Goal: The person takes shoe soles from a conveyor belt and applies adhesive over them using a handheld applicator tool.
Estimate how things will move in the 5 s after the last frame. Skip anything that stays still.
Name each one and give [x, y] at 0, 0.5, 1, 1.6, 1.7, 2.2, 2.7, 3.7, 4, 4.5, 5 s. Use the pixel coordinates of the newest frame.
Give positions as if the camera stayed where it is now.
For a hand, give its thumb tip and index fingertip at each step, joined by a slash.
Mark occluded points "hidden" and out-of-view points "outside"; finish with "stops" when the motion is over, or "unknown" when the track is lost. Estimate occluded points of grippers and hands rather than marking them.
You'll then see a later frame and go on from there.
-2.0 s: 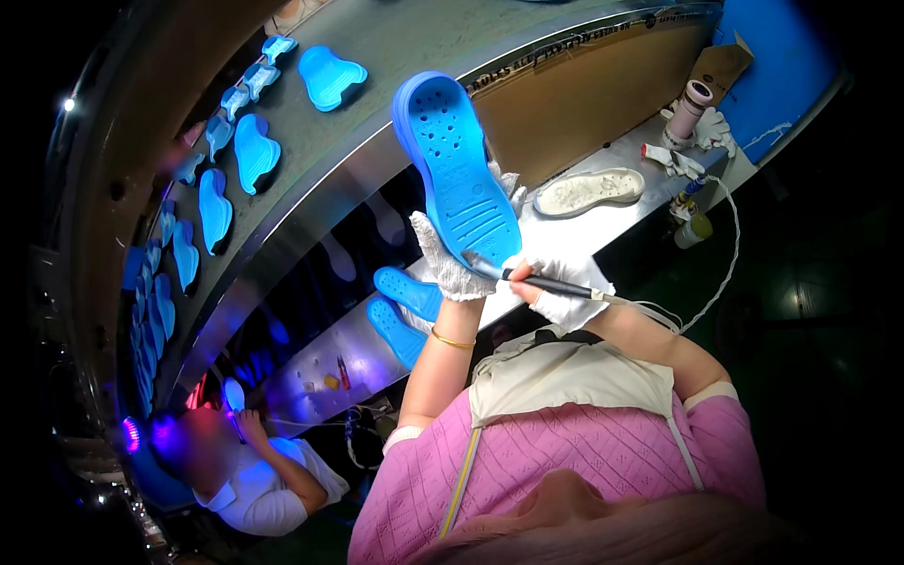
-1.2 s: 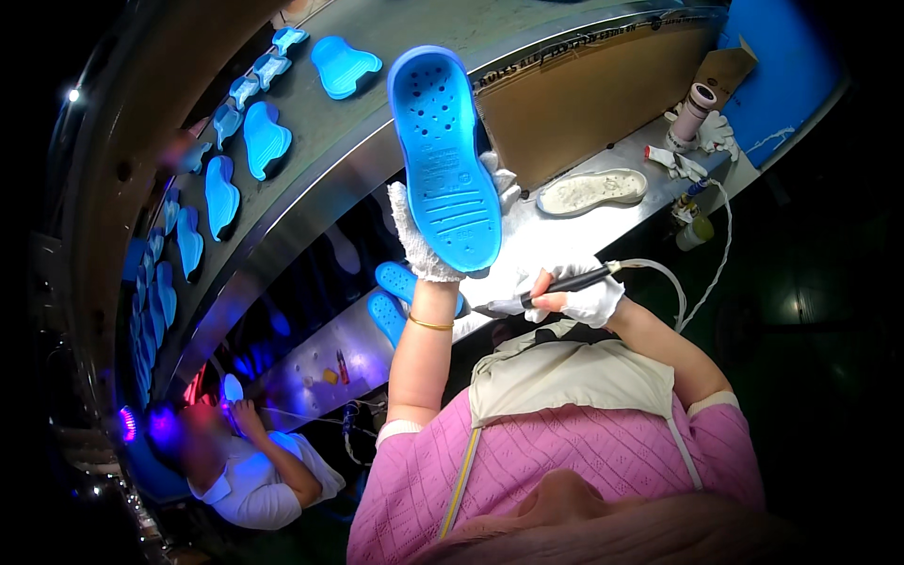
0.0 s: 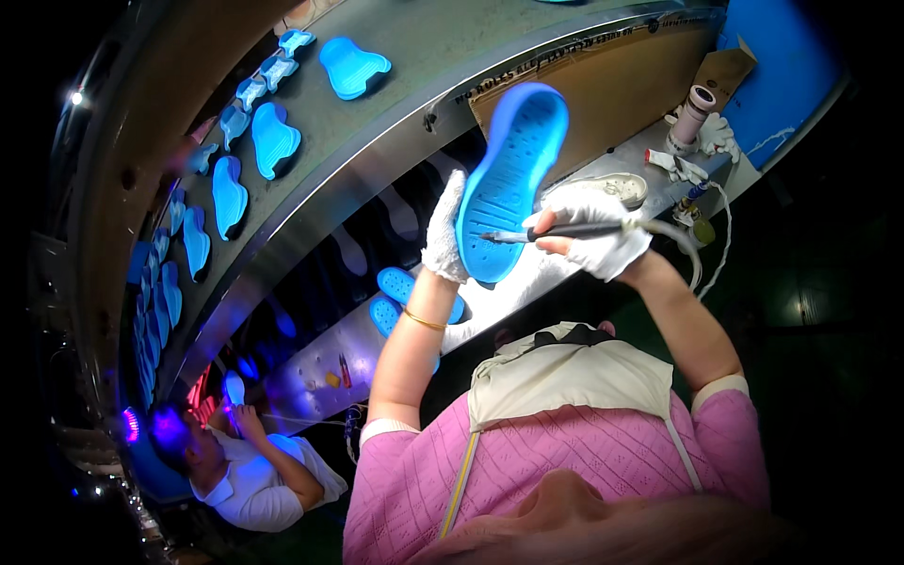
black adhesive applicator brush with hose: [568, 230] [538, 258] [522, 258] [563, 181] [553, 213] [570, 245] [569, 207] [580, 161] [567, 212] [656, 217] [590, 240]
blue shoe sole: [506, 181] [490, 187] [483, 189] [485, 203] [479, 198] [470, 193] [476, 207] [499, 219] [494, 204] [443, 2] outside
left hand: [454, 172]/[509, 175] [447, 198]/[500, 180] [444, 212]/[489, 190] [444, 204]/[502, 193] [441, 202]/[497, 190] [439, 215]/[493, 196] [442, 226]/[488, 201] [460, 223]/[511, 200] [455, 202]/[507, 191] [417, 17]/[441, 12] [386, 104]/[377, 93]
right hand: [541, 249]/[542, 231] [517, 259]/[515, 246] [496, 264]/[499, 250] [539, 191]/[540, 173] [539, 217]/[530, 211] [540, 252]/[537, 238] [539, 225]/[543, 212] [564, 147]/[561, 144] [542, 214]/[549, 201] [626, 210]/[638, 195] [565, 240]/[570, 224]

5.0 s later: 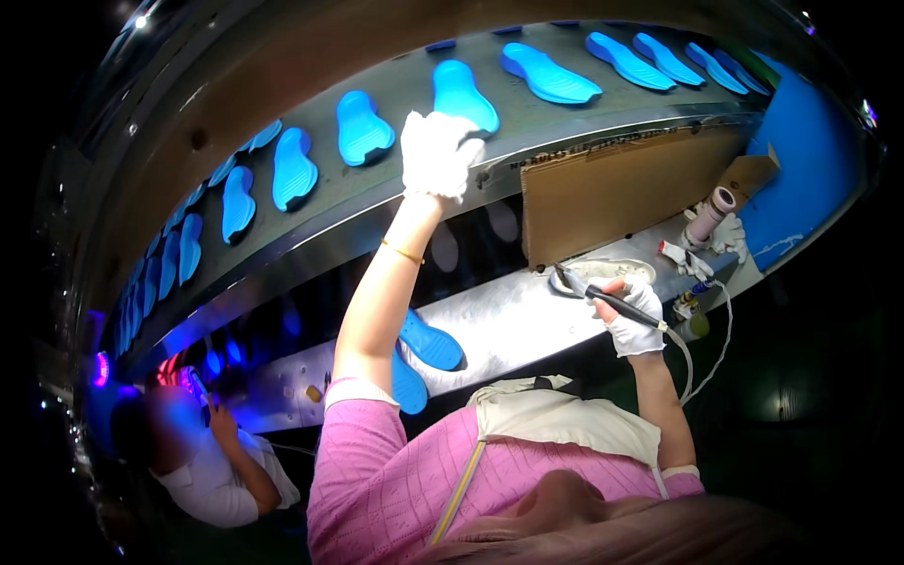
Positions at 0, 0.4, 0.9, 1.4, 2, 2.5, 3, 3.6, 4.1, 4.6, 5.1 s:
black adhesive applicator brush with hose: [619, 305] [630, 287] [573, 278] [553, 332] [576, 356] [580, 339] [569, 346] [568, 329] [586, 331] [598, 310] [558, 355]
blue shoe sole: [463, 97] [440, 254] [523, 325] [514, 321] [519, 321] [463, 280] [478, 274] [520, 286] [509, 290] [517, 328] [517, 322]
left hand: [476, 149]/[470, 137] [332, 193]/[373, 216] [460, 281]/[515, 266] [456, 278]/[511, 266] [481, 312]/[530, 306] [412, 298]/[494, 250] [432, 301]/[513, 251] [515, 250]/[528, 256] [497, 257]/[517, 263] [486, 305]/[528, 298] [470, 298]/[523, 282]
right hand: [598, 302]/[605, 289] [609, 283]/[620, 269] [542, 279]/[555, 265] [530, 330]/[534, 315] [555, 356]/[555, 348] [546, 353]/[545, 341] [548, 361]/[549, 348] [547, 352]/[545, 343] [568, 340]/[564, 336] [567, 306]/[577, 295] [537, 350]/[540, 337]

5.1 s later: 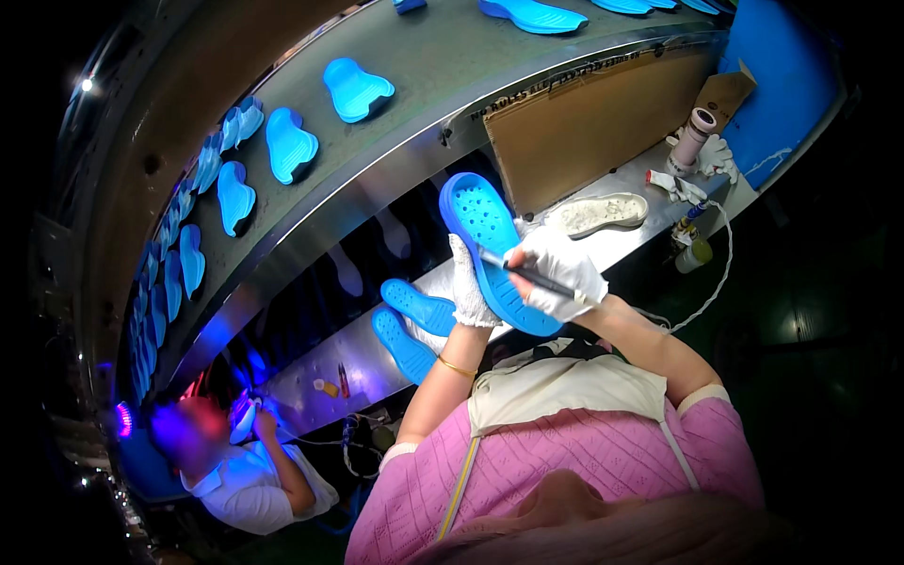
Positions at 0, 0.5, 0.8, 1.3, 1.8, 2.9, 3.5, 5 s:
black adhesive applicator brush with hose: [540, 280] [555, 258] [544, 295] [552, 270] [556, 296] [545, 260] [545, 292] [619, 211]
blue shoe sole: [494, 254] [469, 247] [467, 219] [438, 209] [440, 198] [507, 235] [456, 207] [432, 91]
left hand: [445, 240]/[496, 218] [414, 243]/[472, 210] [419, 245]/[480, 207] [396, 243]/[456, 194] [392, 220]/[463, 185] [481, 207]/[504, 214] [416, 221]/[478, 194] [390, 90]/[458, 73]
right hand: [518, 278]/[519, 264] [525, 269]/[524, 259] [516, 298]/[517, 289] [518, 285]/[515, 276] [525, 314]/[524, 306] [533, 285]/[525, 278] [508, 301]/[507, 293] [578, 214]/[586, 208]

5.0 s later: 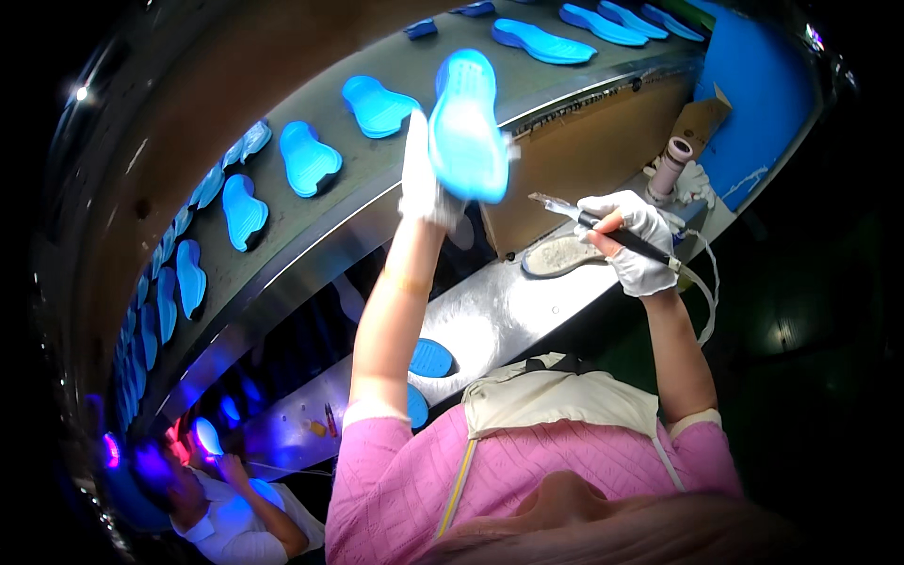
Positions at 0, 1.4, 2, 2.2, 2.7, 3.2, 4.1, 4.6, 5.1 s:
black adhesive applicator brush with hose: [621, 236] [582, 272] [511, 300] [517, 306] [536, 335] [530, 347] [546, 325] [539, 316] [543, 310]
blue shoe sole: [468, 127] [475, 74] [475, 74] [475, 74] [475, 74] [475, 74] hidden hidden hidden
blue shoe sole: [379, 107] [424, 356] [492, 329] [482, 329] [474, 343] [441, 298] [436, 268] [483, 271] [477, 284]
left hand: [414, 121]/[476, 110] [333, 243]/[377, 268] [417, 297]/[466, 272] [410, 298]/[455, 275] [402, 308]/[468, 285] [392, 310]/[459, 270] [381, 304]/[464, 241] [472, 238]/[485, 246] [464, 241]/[480, 251]
right hand: [586, 239]/[594, 234] [554, 276]/[562, 261] [482, 303]/[488, 285] [488, 314]/[489, 299] [505, 347]/[505, 336] [506, 352]/[505, 343] [524, 354]/[521, 340] [513, 341]/[512, 335] [529, 327]/[525, 321]

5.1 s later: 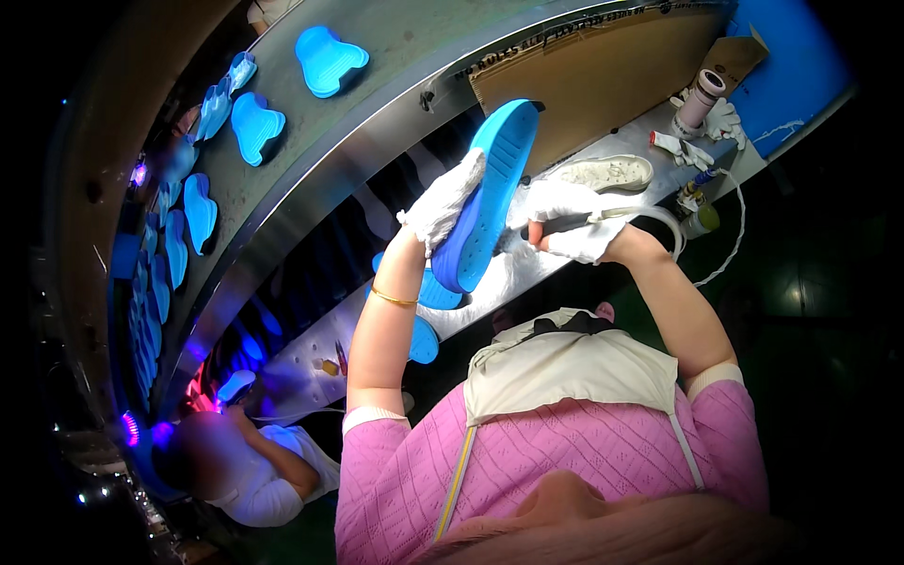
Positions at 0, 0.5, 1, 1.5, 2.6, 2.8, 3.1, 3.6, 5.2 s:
black adhesive applicator brush with hose: [559, 225] [584, 220] [569, 223] [552, 266] [550, 273] [559, 258] [562, 279] [538, 258] [609, 148]
blue shoe sole: [487, 195] [480, 228] [504, 231] [466, 212] [438, 174] [448, 171] [453, 171] [519, 203] [501, 221]
left hand: [474, 149]/[492, 162] [438, 199]/[487, 190] [441, 208]/[499, 190] [402, 202]/[463, 169] [384, 212]/[449, 155] [384, 201]/[452, 153] [386, 184]/[466, 149] [461, 167]/[487, 183] [438, 207]/[523, 202]
right hand: [544, 243]/[540, 236] [550, 223]/[558, 205] [525, 233]/[529, 216] [522, 273]/[519, 259] [520, 286]/[518, 277] [523, 280]/[522, 272] [528, 302]/[528, 289] [522, 280]/[519, 274] [560, 157]/[561, 147]

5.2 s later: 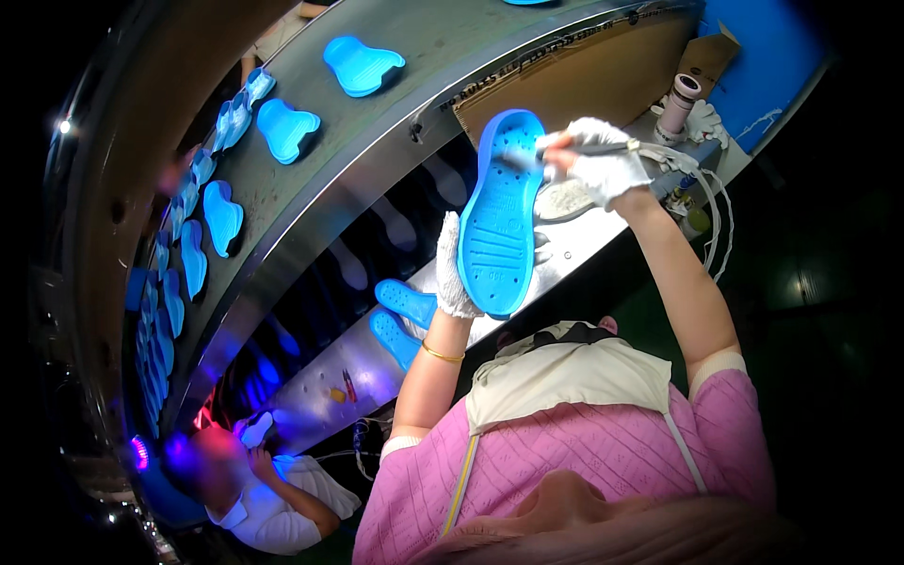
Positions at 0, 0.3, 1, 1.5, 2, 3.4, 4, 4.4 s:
black adhesive applicator brush with hose: [588, 148] [548, 249] [628, 191] [595, 213] [593, 208] [549, 278] [528, 307] [535, 279]
blue shoe sole: [500, 212] [488, 207] [435, 10] [439, 8] [439, 8] [439, 8] [439, 8] hidden
blue shoe sole: [362, 66] [362, 66] [362, 66] [361, 60] [388, 267] [469, 289] [399, 254] [377, 244]
left hand: [447, 211]/[520, 204] [435, 211]/[489, 202] [380, 32]/[427, 17] [383, 104]/[371, 87] [266, 185]/[301, 235] [406, 270]/[474, 244] [345, 277]/[408, 209] [322, 290]/[397, 196]
right hand: [547, 160]/[548, 152] [522, 252]/[528, 240] [591, 190]/[601, 182] [565, 220]/[567, 200] [559, 210]/[570, 196] [514, 286]/[511, 276] [499, 328]/[495, 319] [506, 299]/[507, 282]

